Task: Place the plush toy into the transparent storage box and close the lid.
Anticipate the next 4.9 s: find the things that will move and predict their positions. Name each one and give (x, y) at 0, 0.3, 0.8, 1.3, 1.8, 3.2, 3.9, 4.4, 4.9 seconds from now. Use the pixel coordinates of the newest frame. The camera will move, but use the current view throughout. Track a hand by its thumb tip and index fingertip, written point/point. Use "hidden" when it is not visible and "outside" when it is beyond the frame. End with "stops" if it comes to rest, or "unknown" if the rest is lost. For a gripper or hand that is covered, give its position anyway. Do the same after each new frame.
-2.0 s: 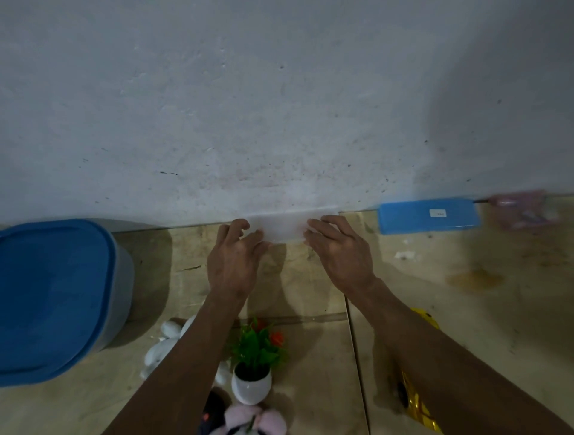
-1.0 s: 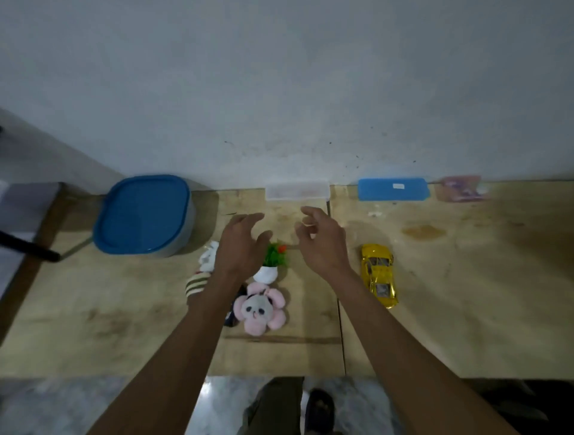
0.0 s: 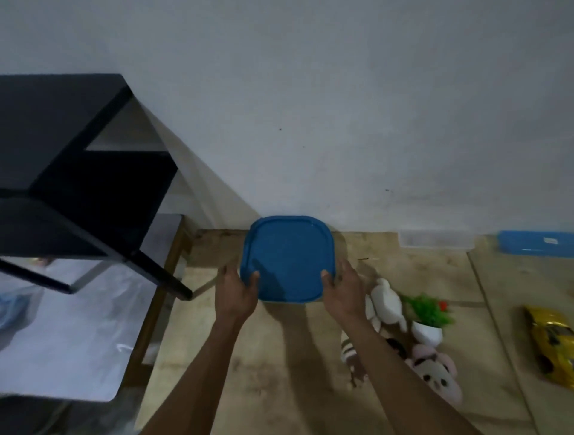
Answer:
blue square lid: (289, 258) (288, 259) (289, 258) (288, 255) (285, 258) (272, 367) stops
black toy with red eyes: (396, 349) (396, 349) (396, 349) (396, 349) (396, 349) (396, 349) (396, 349) (390, 357) (395, 361)
left hand: (258, 271)/(238, 263) (258, 255)/(252, 254) (259, 257)/(246, 247) (259, 256)/(244, 245) (263, 263)/(231, 245) (256, 385)/(225, 355) (369, 352)/(351, 324) (368, 349)/(359, 328) (364, 351)/(358, 326)
right hand: (323, 269)/(330, 257) (320, 259)/(328, 252) (322, 259)/(333, 255) (318, 257)/(333, 250) (317, 255)/(339, 246) (308, 367)/(323, 358) (390, 364)/(413, 350) (384, 359)/(410, 351) (390, 365)/(418, 357)

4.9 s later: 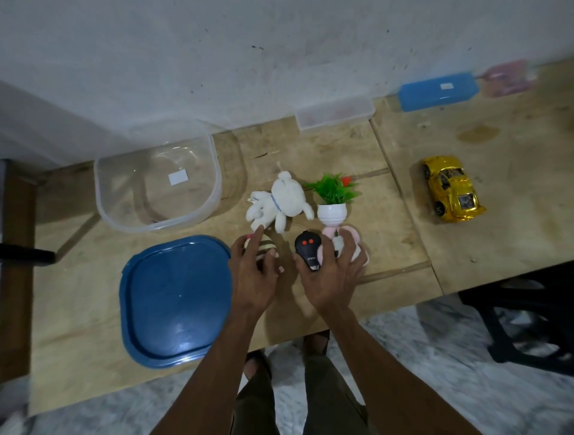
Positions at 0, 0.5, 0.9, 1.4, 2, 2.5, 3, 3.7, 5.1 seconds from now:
brown and yellow striped plush: (264, 250) (244, 241) (134, 183) (135, 183) (131, 155) (155, 156) stops
black toy with red eyes: (309, 249) (297, 226) (198, 148) (153, 150) (133, 149) (143, 166) (151, 176) stops
pink flower panda plush: (343, 248) (332, 217) (231, 140) (184, 138) (168, 141) (185, 167) (187, 184) (193, 190) (193, 190)
white bunny plush: (280, 202) (280, 202) (280, 202) (280, 202) (280, 202) (280, 202) (280, 202) (280, 202) (227, 175)
small plant in white pot: (333, 200) (333, 200) (333, 200) (333, 200) (333, 200) (333, 200) (333, 200) (333, 200) (296, 159)
left hand: (270, 251)/(261, 228) (251, 244)/(231, 215) (130, 173)/(99, 145) (134, 180)/(119, 159) (118, 189)/(100, 153) (124, 188)/(130, 190) (139, 159)/(152, 155) (147, 173)/(147, 144) (242, 174)/(202, 158)
right hand: (302, 255)/(327, 238) (286, 232)/(313, 208) (180, 156)/(212, 136) (140, 156)/(171, 143) (121, 161)/(148, 140) (161, 156)/(183, 162) (170, 158)/(185, 148) (193, 137)/(197, 125) (294, 143)/(302, 129)

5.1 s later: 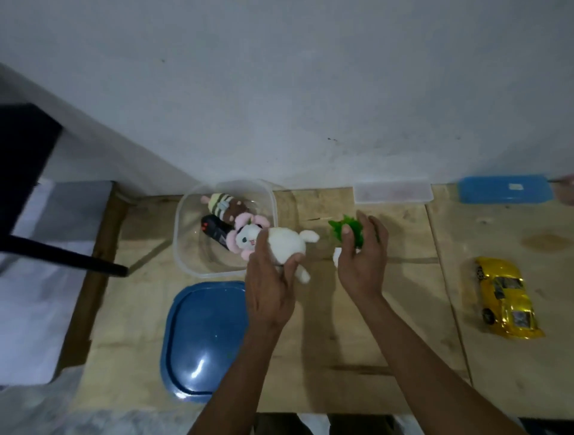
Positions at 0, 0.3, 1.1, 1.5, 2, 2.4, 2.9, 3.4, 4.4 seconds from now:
blue square lid: (216, 341) (216, 341) (216, 341) (216, 341) (216, 341) (217, 344) (212, 339) (223, 237) (227, 230)
white bunny plush: (283, 248) (202, 223) (211, 229) (205, 229) (202, 242) (202, 242) (202, 242) hidden hidden
small plant in white pot: (346, 240) (252, 200) (253, 204) (248, 211) (248, 211) (248, 211) (248, 211) hidden hidden
left hand: (296, 253)/(264, 228) (215, 223)/(191, 210) (209, 228)/(204, 212) (204, 226)/(201, 208) (172, 295)/(160, 277) (175, 342)/(161, 334) (159, 333)/(137, 321) (180, 229)/(162, 225) (180, 230)/(173, 213)
right hand: (348, 229)/(357, 215) (250, 193)/(257, 178) (221, 206)/(235, 186) (225, 195)/(235, 175) (238, 294)/(257, 271) (248, 337)/(269, 318) (256, 331)/(275, 315) (258, 222)/(275, 214) (267, 232)/(275, 199)

